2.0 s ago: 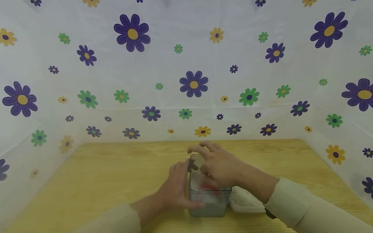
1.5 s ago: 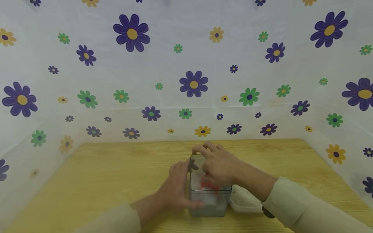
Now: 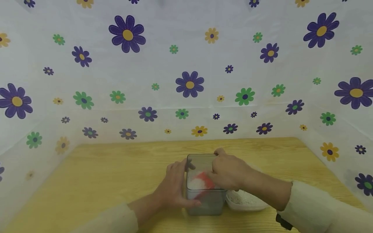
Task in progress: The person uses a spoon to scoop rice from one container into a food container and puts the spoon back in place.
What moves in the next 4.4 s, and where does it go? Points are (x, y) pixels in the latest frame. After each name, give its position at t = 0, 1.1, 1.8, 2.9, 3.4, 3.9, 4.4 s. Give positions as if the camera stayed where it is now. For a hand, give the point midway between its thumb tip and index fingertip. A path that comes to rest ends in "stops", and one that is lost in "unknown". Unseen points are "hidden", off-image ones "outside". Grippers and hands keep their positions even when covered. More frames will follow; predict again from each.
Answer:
red plastic scoop: (202, 183) (203, 180) (204, 179) (211, 166) (233, 156) (258, 162) (270, 171)
right hand: (207, 173) (207, 173) (209, 165) (216, 153) (236, 144) (258, 153) (265, 163)

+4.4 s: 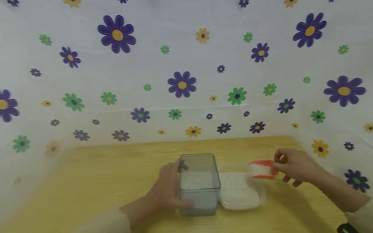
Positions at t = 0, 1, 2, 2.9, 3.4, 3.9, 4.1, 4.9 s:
red plastic scoop: (263, 170) (266, 169) (268, 174) (245, 175) (227, 154) (194, 168) (188, 174) (189, 179)
right hand: (257, 162) (266, 161) (267, 164) (242, 165) (229, 147) (191, 156) (185, 163) (185, 171)

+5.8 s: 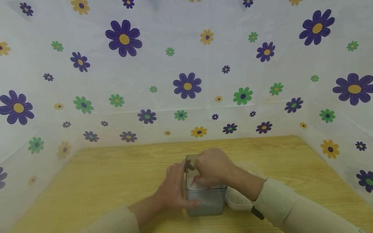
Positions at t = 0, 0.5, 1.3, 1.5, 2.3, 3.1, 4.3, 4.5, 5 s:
right hand: (191, 173) (194, 174) (195, 175) (194, 176) (196, 175) (198, 177) (205, 177) (204, 176) (206, 173)

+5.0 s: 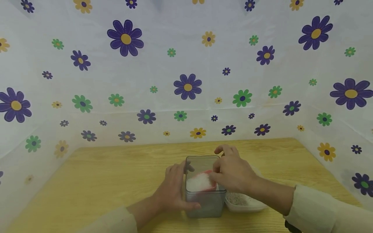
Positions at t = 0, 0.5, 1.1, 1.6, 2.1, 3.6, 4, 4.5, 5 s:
red plastic scoop: (202, 182) (203, 179) (204, 177) (212, 169) (233, 162) (245, 179) (252, 187) (250, 173) (248, 175)
right hand: (206, 174) (207, 171) (209, 169) (218, 164) (235, 157) (244, 171) (248, 175) (247, 158) (247, 159)

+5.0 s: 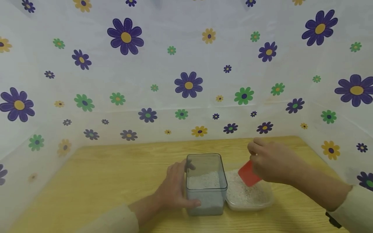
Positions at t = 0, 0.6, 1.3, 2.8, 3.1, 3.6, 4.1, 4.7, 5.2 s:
red plastic scoop: (249, 173) (224, 154) (215, 185) (200, 189) (200, 188) (200, 186) (200, 184) (203, 174) (203, 172)
right hand: (248, 158) (227, 143) (198, 162) (200, 174) (201, 174) (202, 175) (202, 173) (207, 166) (208, 165)

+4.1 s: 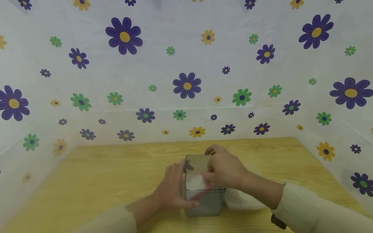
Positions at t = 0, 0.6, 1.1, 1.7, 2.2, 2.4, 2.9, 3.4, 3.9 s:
red plastic scoop: (199, 184) (201, 175) (201, 173) (202, 170) (203, 171) (203, 170) (207, 169) (213, 165) (232, 165)
right hand: (200, 174) (206, 167) (207, 165) (208, 163) (207, 162) (206, 162) (208, 158) (216, 159) (232, 159)

